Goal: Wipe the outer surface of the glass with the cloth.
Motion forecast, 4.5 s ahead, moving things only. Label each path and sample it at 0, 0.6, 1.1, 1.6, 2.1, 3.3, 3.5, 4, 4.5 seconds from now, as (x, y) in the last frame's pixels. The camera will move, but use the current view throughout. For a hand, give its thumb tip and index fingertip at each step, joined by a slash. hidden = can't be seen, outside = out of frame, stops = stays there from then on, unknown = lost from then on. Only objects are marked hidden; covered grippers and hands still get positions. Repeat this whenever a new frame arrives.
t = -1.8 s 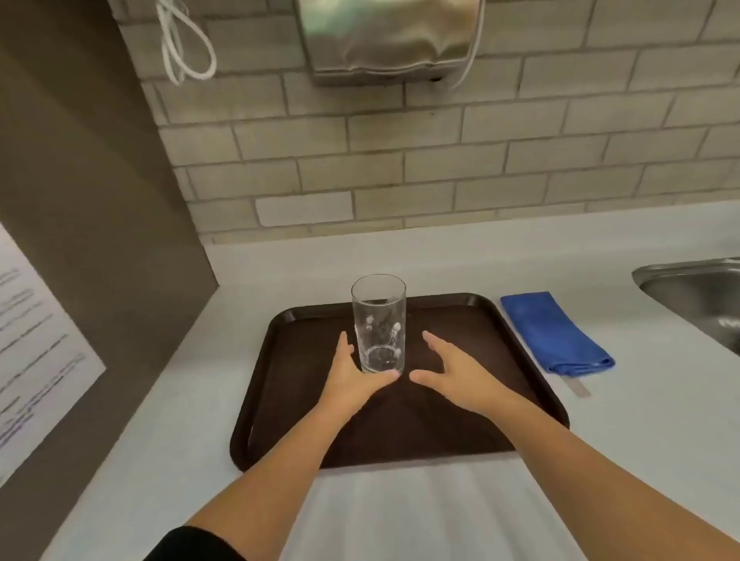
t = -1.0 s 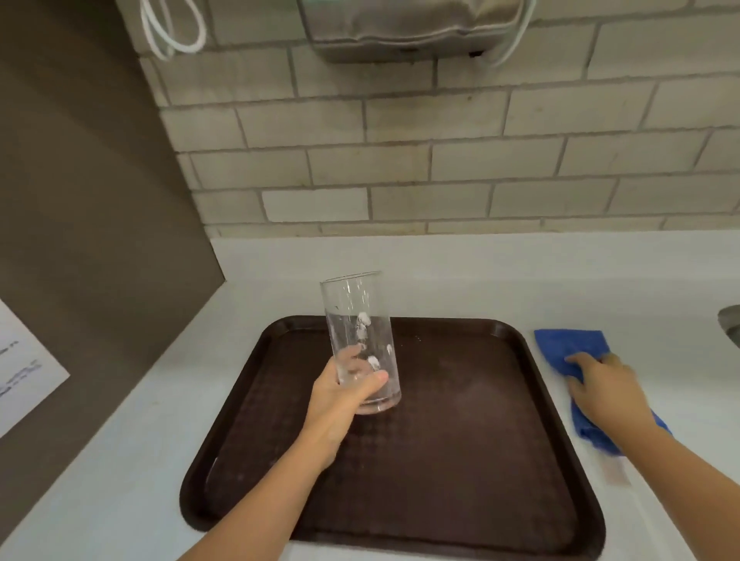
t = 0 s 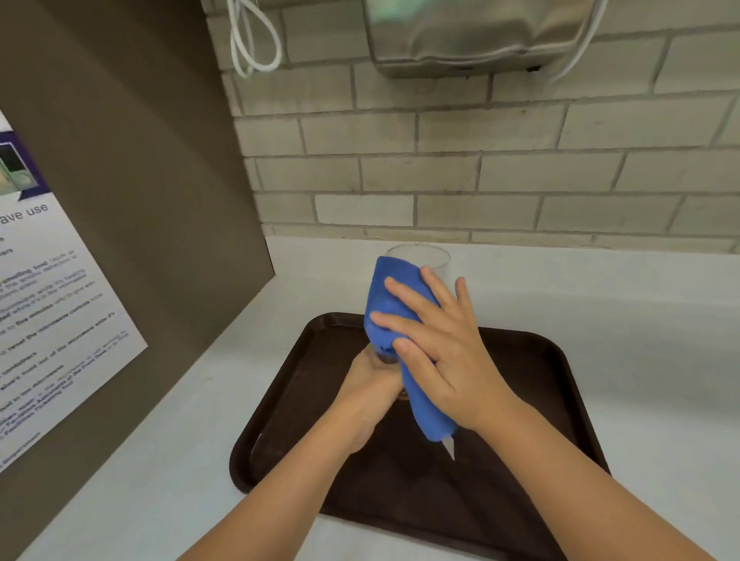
clear drinking glass: (416, 318) (403, 290) (422, 299) (419, 277) (381, 265) (420, 288) (407, 302) (405, 302) (396, 284)
blue cloth: (407, 347) (441, 313) (436, 274) (425, 342) (350, 311) (432, 327) (404, 352) (412, 364) (379, 330)
left hand: (426, 354)/(426, 340) (426, 329)/(434, 324) (440, 335)/(450, 325) (429, 311)/(428, 294) (403, 304)/(391, 281) (429, 290)/(403, 279) (430, 309)/(418, 296) (394, 305)/(432, 315) (402, 278)/(414, 285)
right hand: (398, 330)/(368, 311) (469, 286)/(439, 296) (442, 238)/(458, 195) (467, 301)/(428, 300) (408, 297)/(431, 252) (463, 272)/(473, 242) (428, 308)/(451, 257) (441, 305)/(443, 274) (396, 292)/(433, 243)

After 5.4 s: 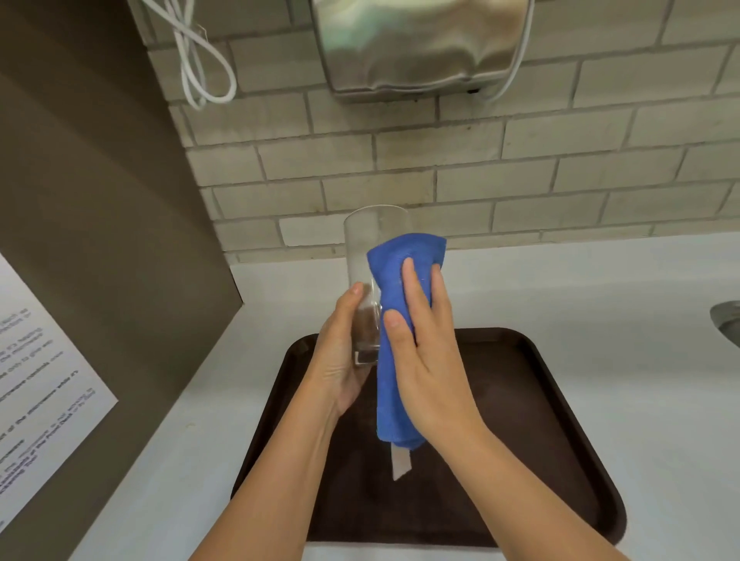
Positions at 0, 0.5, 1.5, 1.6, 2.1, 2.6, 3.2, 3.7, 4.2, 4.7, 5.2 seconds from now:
clear drinking glass: (377, 285) (361, 293) (368, 293) (372, 290) (334, 287) (323, 293) (371, 294) (343, 290) (359, 314) (369, 286) (387, 300)
blue cloth: (404, 338) (402, 293) (396, 373) (396, 366) (371, 312) (364, 351) (397, 364) (369, 344) (400, 336) (409, 311) (435, 408)
left hand: (371, 285)/(404, 291) (358, 292)/(391, 292) (365, 292)/(388, 301) (368, 283)/(383, 294) (359, 290)/(357, 288) (325, 296)/(367, 302) (371, 285)/(353, 271) (374, 302)/(366, 291) (367, 323)/(387, 311) (405, 286)/(346, 256) (419, 309)/(370, 270)
right hand: (388, 307)/(412, 256) (396, 234)/(396, 209) (402, 314)/(401, 284) (405, 310)/(408, 281) (362, 251)/(376, 203) (353, 296)/(368, 246) (405, 298)/(382, 301) (370, 294)/(392, 243) (400, 272)/(368, 287) (416, 249)/(393, 239) (439, 343)/(406, 356)

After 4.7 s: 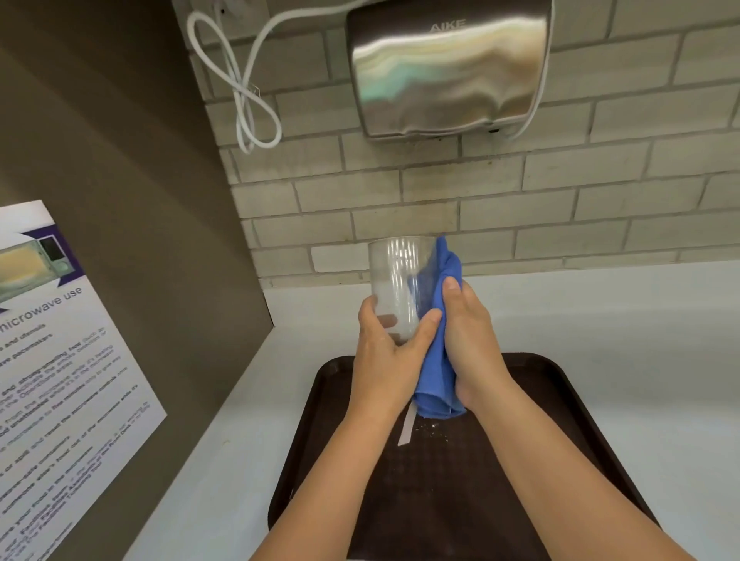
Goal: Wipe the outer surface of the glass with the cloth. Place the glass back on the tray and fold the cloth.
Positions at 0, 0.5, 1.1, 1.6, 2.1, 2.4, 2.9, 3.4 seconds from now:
clear drinking glass: (404, 310) (419, 323) (432, 382) stops
blue cloth: (441, 333) (466, 429) (595, 453) (611, 460) (575, 447) (552, 421) (617, 395) (720, 443)
left hand: (438, 310)/(380, 282) (449, 332)/(402, 295) (460, 411)/(418, 364) (463, 413)/(416, 362) (496, 392)/(476, 355) (605, 349)/(560, 352) (630, 333)/(631, 323) (689, 359)/(683, 371)
right hand: (447, 276)/(424, 267) (469, 365)/(437, 377) (608, 385)/(566, 399) (626, 390)/(577, 402) (586, 379)/(544, 395) (545, 372)/(523, 348) (655, 361)/(626, 337) (731, 380)/(714, 381)

